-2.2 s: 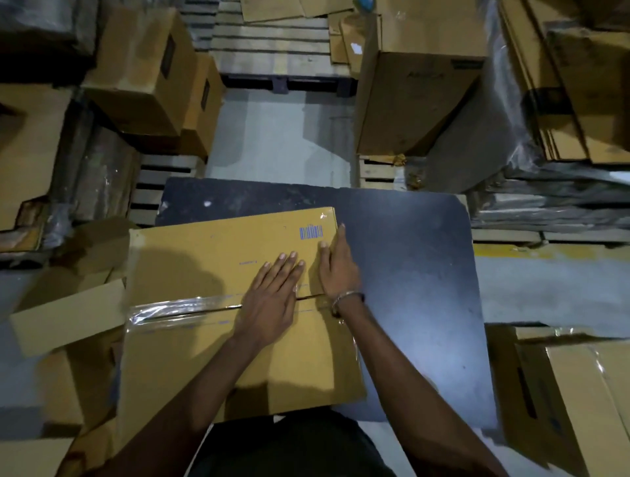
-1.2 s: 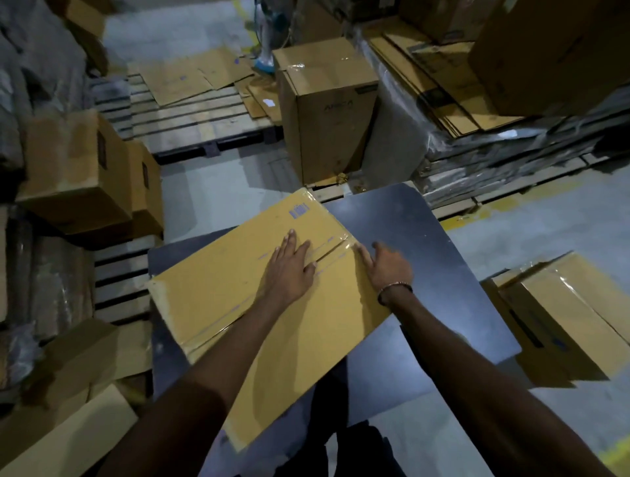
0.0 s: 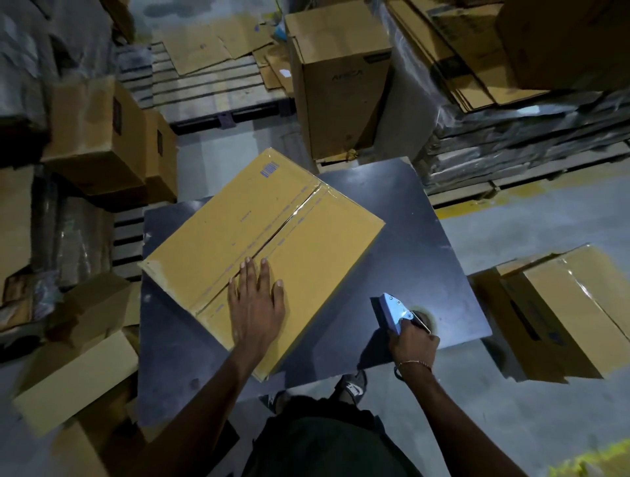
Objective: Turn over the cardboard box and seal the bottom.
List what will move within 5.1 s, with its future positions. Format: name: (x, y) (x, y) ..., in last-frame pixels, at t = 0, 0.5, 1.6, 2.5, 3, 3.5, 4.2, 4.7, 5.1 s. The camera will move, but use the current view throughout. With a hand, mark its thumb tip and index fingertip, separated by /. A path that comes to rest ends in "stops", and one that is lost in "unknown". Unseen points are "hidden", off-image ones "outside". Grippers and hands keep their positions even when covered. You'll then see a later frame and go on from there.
taped cardboard box: (264, 251) (281, 267) (241, 259) (244, 264) (252, 262) (249, 260) (268, 256) (269, 259) (273, 262)
blue tape dispenser: (406, 317) (348, 288) (163, 315) (169, 311) (168, 313) (162, 322) (182, 324) (220, 349) (221, 350)
left hand: (277, 283)/(259, 262) (296, 283)/(299, 273) (153, 295)/(159, 297) (162, 294)/(170, 292) (164, 297)/(173, 289) (166, 300)/(170, 290) (179, 262)/(186, 285) (177, 265)/(177, 290) (190, 268)/(186, 283)
right hand: (392, 336)/(402, 332) (353, 301)/(349, 297) (164, 303)/(192, 315) (158, 298)/(191, 306) (154, 300)/(186, 314) (164, 313)/(199, 316) (177, 308)/(207, 311) (219, 335)/(252, 342) (217, 332)/(247, 344)

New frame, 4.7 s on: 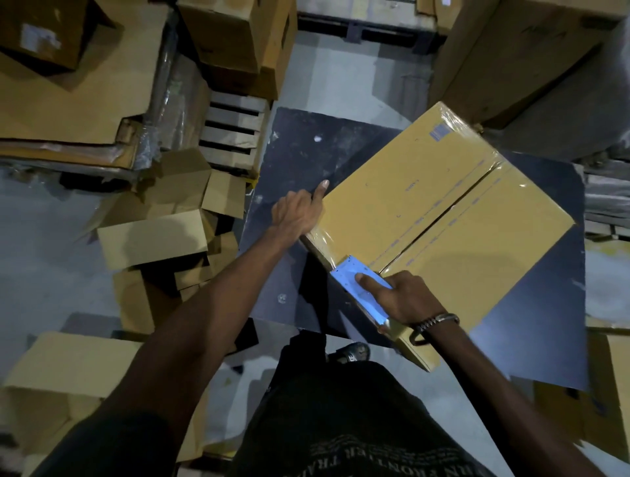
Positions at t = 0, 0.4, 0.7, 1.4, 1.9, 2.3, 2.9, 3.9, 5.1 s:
taped cardboard box: (438, 224) (447, 230) (448, 234) (446, 237) (449, 237) (449, 244) (452, 245) (471, 250) (462, 245)
blue tape dispenser: (363, 292) (366, 294) (396, 328) (434, 364) (437, 371) (463, 401) (497, 426) (527, 336) (513, 324)
left hand: (325, 184)/(303, 207) (340, 195)/(321, 206) (340, 193)/(322, 203) (382, 233)/(358, 200) (430, 287)/(418, 252) (428, 285)/(417, 251) (455, 306)/(446, 269) (457, 306)/(449, 270) (436, 326)/(448, 283)
right hand: (361, 277)/(399, 301) (361, 274)/(392, 300) (392, 312)/(432, 339) (430, 344)/(473, 374) (435, 353)/(477, 387) (459, 385)/(501, 425) (493, 410)/(532, 447) (516, 335)/(520, 349) (470, 342)/(451, 323)

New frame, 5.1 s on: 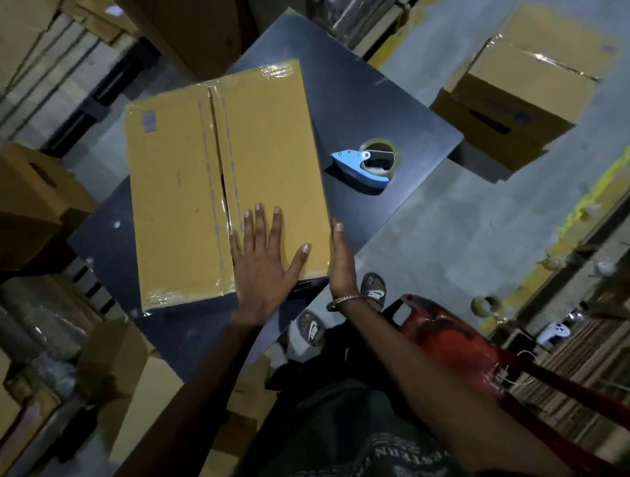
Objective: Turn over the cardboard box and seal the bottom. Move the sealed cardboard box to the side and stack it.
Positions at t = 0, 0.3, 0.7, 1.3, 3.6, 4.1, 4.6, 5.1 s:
taped cardboard box: (224, 185) (214, 200) (204, 212) (198, 221) (172, 221) (180, 220) (176, 223) (126, 234)
left hand: (302, 245)/(272, 209) (303, 246)/(272, 210) (301, 248)/(273, 211) (301, 279)/(288, 238) (131, 273)/(135, 269) (106, 271)/(133, 268) (130, 242)/(122, 257) (154, 274)/(134, 296)
right hand: (332, 225)/(323, 222) (369, 222)/(353, 221) (340, 228)/(342, 219) (317, 278)/(318, 224) (279, 239)/(283, 203) (282, 226)/(331, 187) (282, 229)/(310, 228) (248, 176)/(275, 187)

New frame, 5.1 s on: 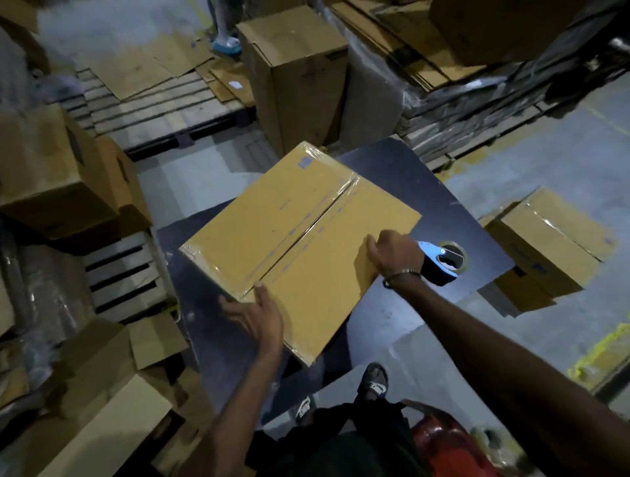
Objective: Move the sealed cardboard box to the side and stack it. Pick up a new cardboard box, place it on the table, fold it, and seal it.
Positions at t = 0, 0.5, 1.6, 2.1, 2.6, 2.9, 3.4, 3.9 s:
taped cardboard box: (300, 241) (288, 207) outside outside outside outside hidden hidden
left hand: (261, 283)/(227, 297) (229, 257)/(209, 260) (604, 143)/(599, 130) (569, 188)/(555, 183) (566, 195)/(557, 184) (549, 172)/(547, 169) (336, 280)/(341, 273) outside
right hand: (370, 233)/(383, 249) (345, 170)/(370, 157) outside outside (623, 225)/(628, 226) (568, 174)/(567, 174) (351, 247)/(345, 248) (230, 420)/(238, 427)

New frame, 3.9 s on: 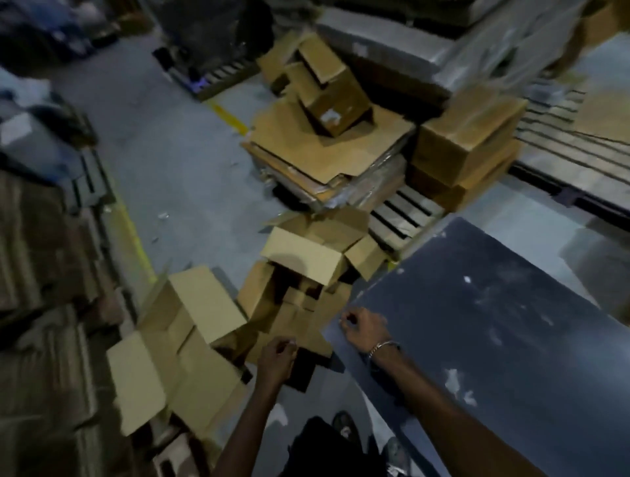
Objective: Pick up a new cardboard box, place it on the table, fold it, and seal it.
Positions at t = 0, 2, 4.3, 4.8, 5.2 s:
cardboard box with loose flaps: (315, 246) (284, 237) (504, 343) (506, 340) (557, 345)
left hand: (292, 345)/(298, 348) (238, 236)/(231, 247) (418, 364)/(415, 340) (390, 360)/(365, 323) unknown
right hand: (345, 323)/(342, 330) (328, 233)/(330, 242) (583, 456)/(626, 449) (523, 424)/(541, 425) outside/(611, 426)

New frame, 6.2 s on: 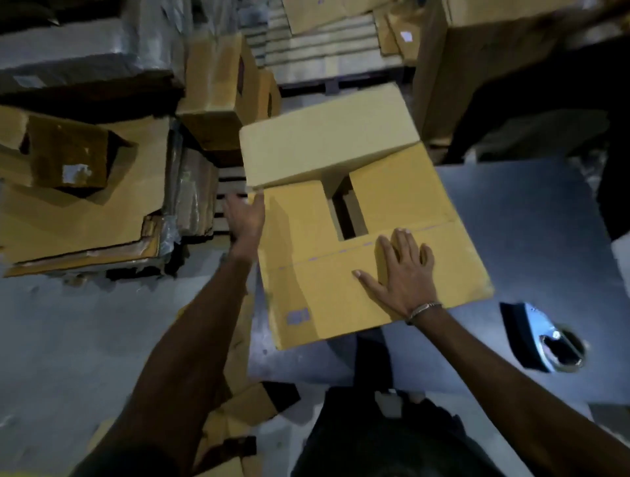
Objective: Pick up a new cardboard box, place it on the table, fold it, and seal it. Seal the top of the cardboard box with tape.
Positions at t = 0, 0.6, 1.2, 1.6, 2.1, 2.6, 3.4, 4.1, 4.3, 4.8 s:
blue tape dispenser: (551, 339) (551, 339) (551, 339) (551, 339) (550, 336) (576, 281) (353, 247) (336, 240) (329, 243) (332, 257)
cardboard box with loose flaps: (349, 221) (355, 226) (363, 253) (363, 256) (364, 260) (376, 264) (378, 264) (376, 280) stops
left hand: (261, 191)/(236, 195) (256, 192)/(256, 177) (275, 264)/(264, 236) (367, 289)/(333, 268) (446, 318)/(424, 276) (437, 291)/(409, 262) (298, 262)/(269, 259) (303, 246)/(307, 239) (296, 247)/(302, 241) (272, 256)/(273, 256)
right hand: (361, 270)/(387, 239) (362, 261)/(388, 243) (386, 239)/(402, 206) (413, 259)/(416, 229) (527, 351)/(547, 345) (569, 300)/(577, 309) (359, 246)/(372, 249) (340, 235)/(341, 236) (329, 234)/(340, 240) (332, 247)/(353, 248)

